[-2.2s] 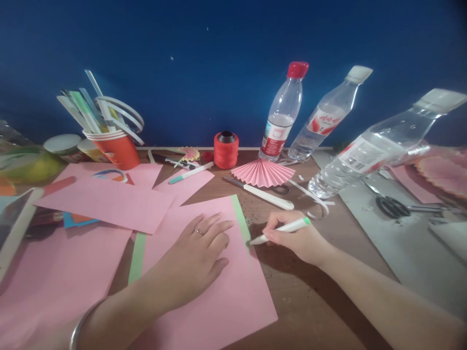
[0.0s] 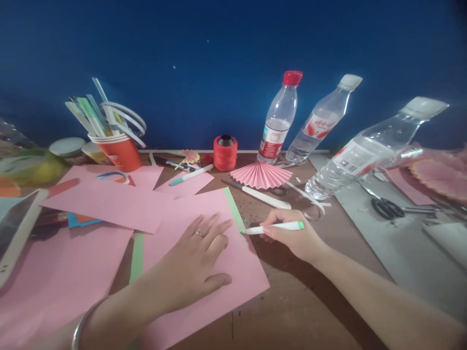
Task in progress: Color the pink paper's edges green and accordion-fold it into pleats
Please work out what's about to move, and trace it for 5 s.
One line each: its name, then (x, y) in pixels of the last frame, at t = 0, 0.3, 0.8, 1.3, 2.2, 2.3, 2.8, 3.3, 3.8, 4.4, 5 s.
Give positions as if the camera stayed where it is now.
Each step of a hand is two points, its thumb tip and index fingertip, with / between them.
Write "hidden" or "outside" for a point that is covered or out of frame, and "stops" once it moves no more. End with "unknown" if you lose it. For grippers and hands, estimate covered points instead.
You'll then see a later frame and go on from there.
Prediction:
white marker with green tip: (274, 228) (277, 235) (282, 252) (278, 222) (278, 227) (278, 227) (275, 230) (273, 230) (278, 235) stops
left hand: (230, 278)/(227, 250) (230, 278)/(228, 249) (230, 277)/(232, 242) (229, 280)/(229, 250) (226, 279)/(232, 251) (226, 278)/(232, 250) (227, 278)/(237, 245) (227, 279)/(238, 243) (228, 278)/(238, 244) (228, 279)/(235, 250) (228, 280)/(233, 253)
right hand: (264, 230)/(268, 233) (268, 237)/(274, 243) (275, 255)/(283, 260) (269, 220)/(261, 219) (263, 228)/(260, 228) (263, 228)/(259, 227) (261, 232)/(257, 231) (260, 231)/(254, 230) (261, 237)/(260, 241) stops

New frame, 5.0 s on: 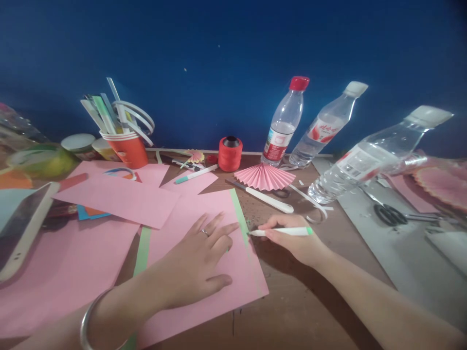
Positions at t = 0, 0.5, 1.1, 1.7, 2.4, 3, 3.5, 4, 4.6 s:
left hand: (230, 278)/(235, 251) (230, 278)/(234, 252) (230, 275)/(238, 247) (230, 276)/(236, 248) (229, 267)/(235, 255) stops
right hand: (267, 235)/(264, 238) (265, 242)/(263, 244) (267, 235)/(267, 239) (268, 233)/(270, 238) (265, 236)/(265, 240) (264, 240)/(272, 250) (266, 230)/(267, 237) (266, 234)/(271, 244) (268, 228)/(268, 235)

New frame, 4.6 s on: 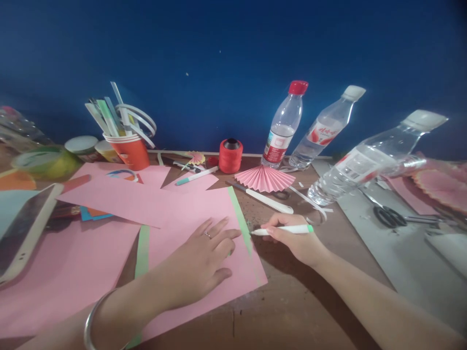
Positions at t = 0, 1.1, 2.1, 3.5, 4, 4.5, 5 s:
pink paper sheet with green edges: (199, 257) (197, 254) (195, 257) (191, 251) stops
white marker with green tip: (282, 230) (280, 229) (279, 231) (277, 238) (277, 237) (278, 239) (279, 243)
left hand: (230, 270)/(234, 259) (229, 262)/(231, 254) (229, 264)/(235, 253) (224, 252)/(231, 243) (223, 252)/(230, 242) (222, 253)/(228, 245) (222, 254)/(228, 246)
right hand: (268, 229)/(268, 236) (267, 230)/(264, 231) (265, 232)/(266, 236) (263, 240)/(269, 245) (263, 240)/(268, 245) (263, 244)/(270, 248) (266, 245)/(273, 250)

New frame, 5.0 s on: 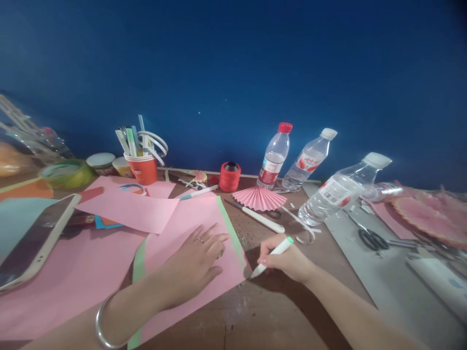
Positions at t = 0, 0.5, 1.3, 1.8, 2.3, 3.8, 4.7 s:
white marker with green tip: (271, 258) (274, 251) (272, 252) (272, 249) (268, 244) (272, 244) (274, 248)
right hand: (260, 259)/(266, 264) (261, 252)/(266, 259) (260, 254)/(266, 261) (260, 250)/(265, 257) (258, 243)/(257, 247) (261, 243)/(262, 248) (263, 249)/(268, 254)

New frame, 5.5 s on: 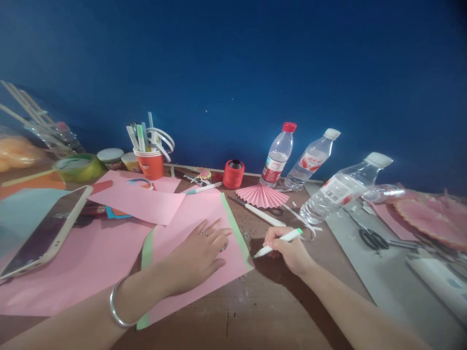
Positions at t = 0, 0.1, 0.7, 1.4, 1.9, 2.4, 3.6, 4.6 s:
right hand: (270, 244)/(271, 249) (267, 240)/(269, 246) (265, 243)/(270, 250) (267, 242)/(271, 249) (265, 242)/(269, 250) (262, 240)/(266, 247) (267, 246)/(271, 253) (261, 248)/(267, 254)

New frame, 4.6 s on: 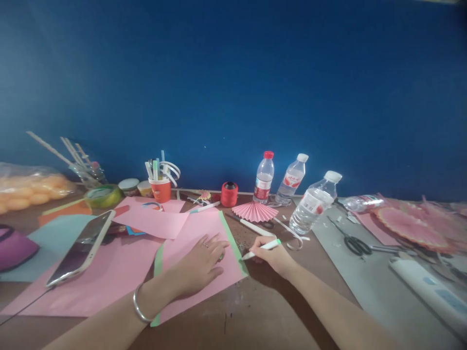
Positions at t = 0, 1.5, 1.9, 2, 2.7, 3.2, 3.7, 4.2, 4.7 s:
pink paper sheet with green edges: (200, 262) (228, 308) (228, 308) (228, 308) (226, 291) (225, 284) (226, 282) (231, 252) (230, 254)
white marker with green tip: (261, 249) (248, 264) (249, 269) (245, 265) (180, 235) (187, 225) (194, 215) (189, 220) (189, 220)
right hand: (253, 255)/(259, 260) (248, 263)/(246, 259) (246, 266)/(247, 267) (244, 269)/(243, 267) (248, 266)/(244, 248) (254, 252)/(249, 240) (256, 252)/(253, 227) (268, 235)/(263, 231) (268, 259)/(256, 258)

